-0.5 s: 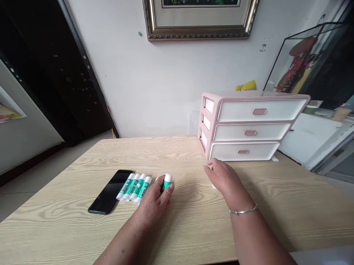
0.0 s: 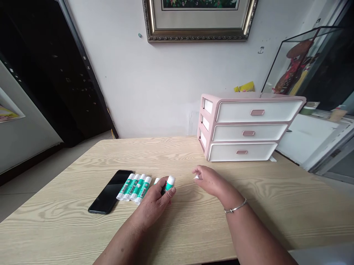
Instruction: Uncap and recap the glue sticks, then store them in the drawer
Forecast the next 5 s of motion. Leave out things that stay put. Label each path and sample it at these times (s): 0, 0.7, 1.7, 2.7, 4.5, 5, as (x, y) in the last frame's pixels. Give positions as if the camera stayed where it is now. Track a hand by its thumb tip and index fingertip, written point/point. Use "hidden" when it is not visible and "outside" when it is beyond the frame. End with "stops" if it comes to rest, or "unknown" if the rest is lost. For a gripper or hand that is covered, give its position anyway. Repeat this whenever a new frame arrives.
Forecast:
green and white glue stick: (169, 185) (168, 188) (158, 195) (169, 200) stops
white glue stick cap: (200, 184) (176, 180) hidden (177, 189) stops
white drawer with pink handle: (242, 152) (242, 152) (242, 152) (242, 152) (240, 152) (249, 161)
left hand: (175, 188)/(175, 187) (172, 191)/(171, 194) (162, 181)/(158, 203) (153, 174)/(155, 184) unknown

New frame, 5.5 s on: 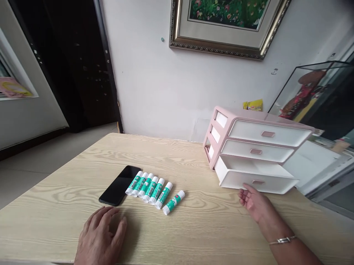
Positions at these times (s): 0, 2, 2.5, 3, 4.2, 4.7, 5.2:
green and white glue stick: (174, 202) (234, 165) hidden hidden hidden hidden hidden
white glue stick cap: (181, 194) (231, 163) hidden hidden hidden hidden hidden
green and white glue stick: (164, 195) (239, 163) hidden hidden hidden hidden hidden
pair of green and white glue sticks: (153, 190) (153, 190) (153, 190) (153, 190) (234, 160) (231, 165) (238, 162)
left hand: (123, 220)/(119, 210) (125, 220)/(124, 217) (126, 220)/(124, 217) stops
right hand: (233, 186)/(236, 184) (240, 170)/(240, 168) unknown

